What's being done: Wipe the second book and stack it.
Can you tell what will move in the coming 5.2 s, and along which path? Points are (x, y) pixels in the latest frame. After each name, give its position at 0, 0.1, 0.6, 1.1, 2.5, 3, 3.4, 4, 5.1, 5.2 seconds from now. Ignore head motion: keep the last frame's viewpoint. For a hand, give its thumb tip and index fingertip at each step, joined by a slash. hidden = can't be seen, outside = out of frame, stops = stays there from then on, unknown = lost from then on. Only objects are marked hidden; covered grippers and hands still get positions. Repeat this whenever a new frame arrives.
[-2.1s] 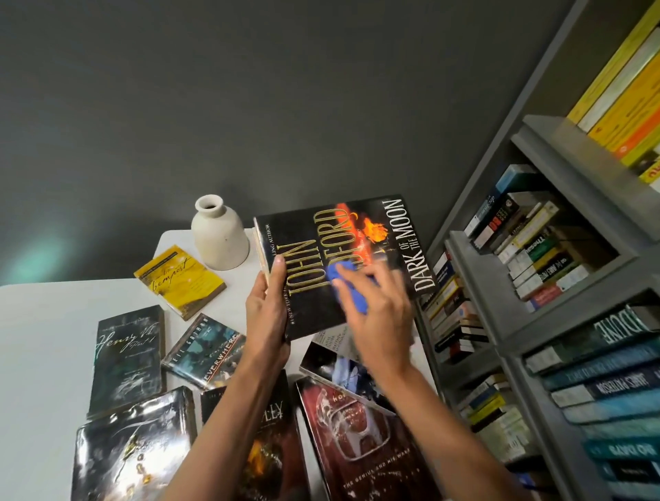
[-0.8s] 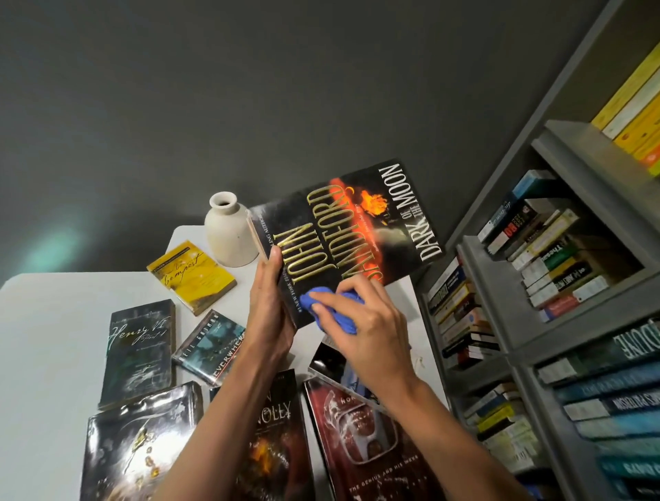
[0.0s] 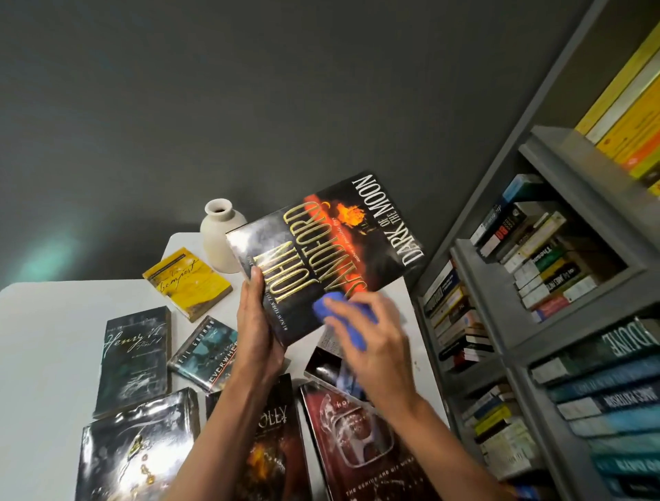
black Dark of the Moon hardcover book: (325, 253) (324, 253) (331, 256) (334, 251) (332, 288) (345, 289) (359, 233) (355, 238) stops
blue cleaning cloth: (343, 315) (369, 294) (397, 271) (311, 327) (448, 324) (445, 352) (427, 294) (413, 287) (405, 280) (404, 280)
left hand: (262, 265)/(276, 266) (261, 268)/(274, 263) (274, 275)/(293, 269) (280, 268)/(289, 276) (270, 292)/(284, 283) (293, 281)/(303, 281) (319, 250)/(319, 238) (320, 246)/(322, 238) (320, 269)/(310, 234) (316, 267)/(310, 233)
right hand: (329, 318)/(328, 295) (356, 293)/(357, 272) (386, 268)/(391, 250) (295, 329)/(296, 309) (428, 270)/(429, 287) (407, 321)/(404, 325) (407, 262)/(398, 269) (397, 253)/(395, 264) (394, 266)/(405, 269) (394, 267)/(405, 268)

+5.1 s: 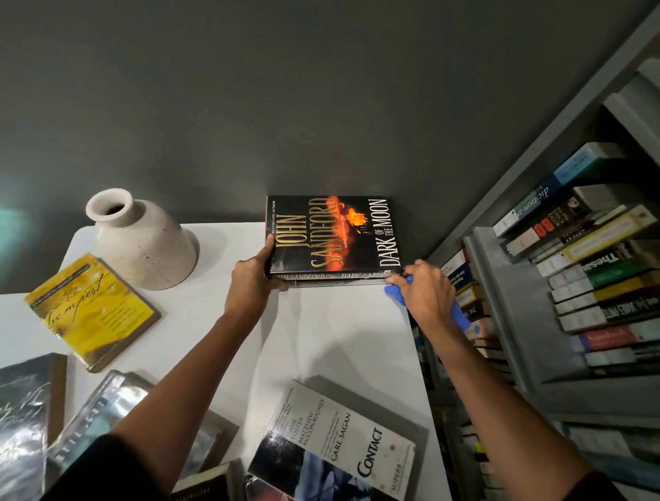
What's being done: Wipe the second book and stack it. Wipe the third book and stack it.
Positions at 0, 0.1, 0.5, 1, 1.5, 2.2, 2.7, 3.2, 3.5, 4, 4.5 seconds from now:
blue cleaning cloth: (404, 292) (402, 293) (392, 334) outside outside outside outside outside outside outside outside
left hand: (284, 283)/(270, 232) (280, 280)/(270, 231) (218, 336)/(210, 296) outside outside outside outside outside outside outside outside
right hand: (390, 274)/(404, 275) (389, 275)/(405, 275) (377, 306)/(390, 302) outside outside outside outside outside outside outside outside

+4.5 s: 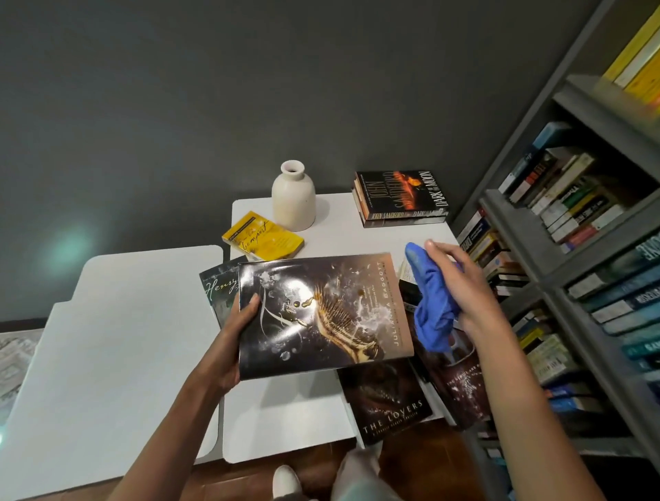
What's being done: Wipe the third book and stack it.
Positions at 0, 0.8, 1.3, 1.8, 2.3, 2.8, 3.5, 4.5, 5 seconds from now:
Fuse hardcover book with golden wing: (323, 313) (325, 316) (322, 313) (324, 311) (327, 310) (327, 310) (333, 303) (332, 284) (343, 294)
blue cleaning cloth: (431, 300) (374, 264) (362, 268) (355, 294) (384, 314) (405, 315) (403, 295) (391, 294) (361, 287)
left hand: (262, 299)/(274, 287) (257, 296)/(280, 292) (256, 291)/(278, 286) (261, 286)/(279, 278) (266, 285)/(293, 282) (267, 285)/(292, 281) (277, 280)/(301, 277) (281, 266)/(286, 262) (290, 268)/(293, 259)
right hand: (421, 243)/(419, 250) (361, 257)/(367, 253) (345, 264)/(351, 258) (340, 295)/(344, 285) (371, 315)/(372, 303) (387, 314)/(392, 304) (389, 290)/(392, 280) (377, 285)/(383, 282) (347, 284)/(348, 271)

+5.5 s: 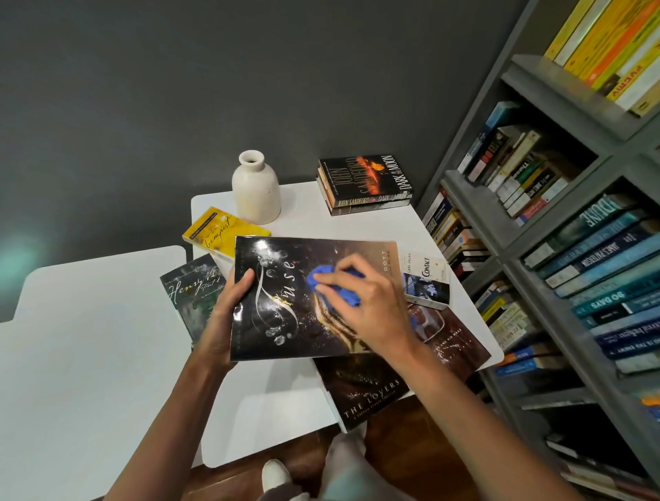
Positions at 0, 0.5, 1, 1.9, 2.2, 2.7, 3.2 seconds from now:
Fuse hardcover book with golden wing: (318, 297) (310, 294) (317, 302) (312, 279) (306, 278) (294, 274) (311, 287)
blue cleaning cloth: (335, 284) (338, 288) (334, 272) (318, 300) (307, 317) (331, 303) (313, 264)
left hand: (255, 276)/(268, 263) (248, 272)/(261, 260) (260, 274)/(272, 257) (249, 259)/(261, 251) (241, 256)/(256, 250) (229, 259)/(252, 256) (246, 264)/(259, 249)
right hand: (321, 288)/(323, 274) (322, 293)/(320, 278) (317, 274)/(316, 262) (299, 300)/(298, 289) (292, 324)/(289, 308) (314, 306)/(315, 293) (294, 262)/(296, 254)

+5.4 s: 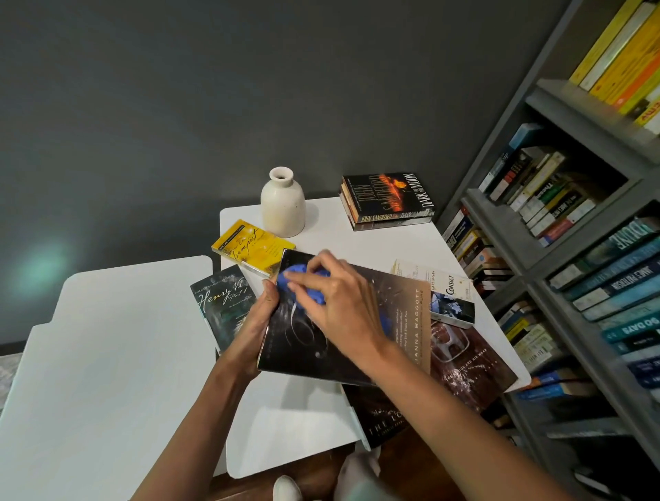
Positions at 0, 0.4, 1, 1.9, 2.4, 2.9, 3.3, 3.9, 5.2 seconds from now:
Fuse hardcover book with golden wing: hidden (347, 317) (342, 299) (323, 280) (332, 296) (320, 293) (317, 297) (318, 299) (303, 260)
blue cleaning cloth: (303, 283) (296, 319) (288, 337) (287, 343) (276, 268) (348, 254) (389, 273) (404, 286) (324, 296)
right hand: (290, 284)/(286, 271) (276, 317)/(270, 300) (272, 335)/(267, 326) (274, 344)/(268, 331) (258, 261)/(260, 251) (330, 245)/(334, 236) (368, 242)/(371, 234) (375, 275)/(383, 238) (305, 296)/(303, 281)

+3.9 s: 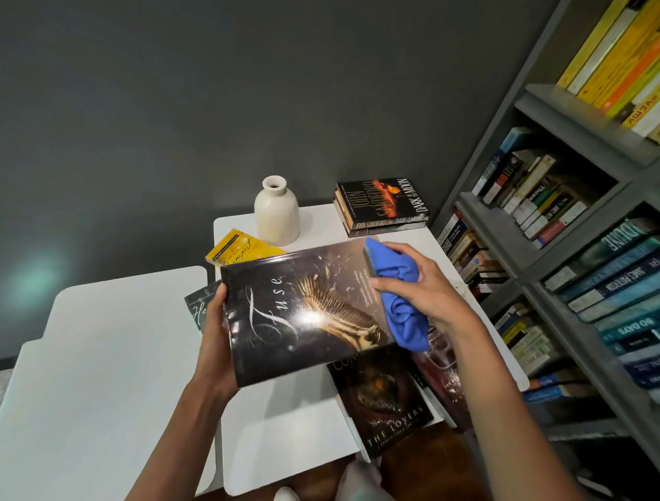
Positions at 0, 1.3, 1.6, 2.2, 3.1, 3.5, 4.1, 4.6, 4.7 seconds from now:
Fuse hardcover book with golden wing: (312, 310) (297, 271) (304, 258) (304, 281) (392, 244) (401, 184) (388, 190) stops
blue cleaning cloth: (399, 294) (318, 308) (267, 344) (303, 343) (463, 273) (455, 214) (436, 214) (443, 221) (441, 220)
left hand: (236, 287)/(272, 293) (251, 284)/(263, 277) (256, 281)/(275, 289) (258, 292)/(271, 292) (363, 243)/(367, 257) (382, 202)/(373, 198) (368, 205)/(361, 202) (377, 215)/(349, 196) (373, 213)/(353, 194)
right hand: (370, 284)/(376, 247) (299, 309)/(296, 293) (244, 353)/(245, 325) (281, 345)/(284, 321) (450, 244)/(450, 246) (446, 188)/(448, 195) (426, 194)/(434, 196) (430, 203)/(441, 202) (428, 203)/(440, 201)

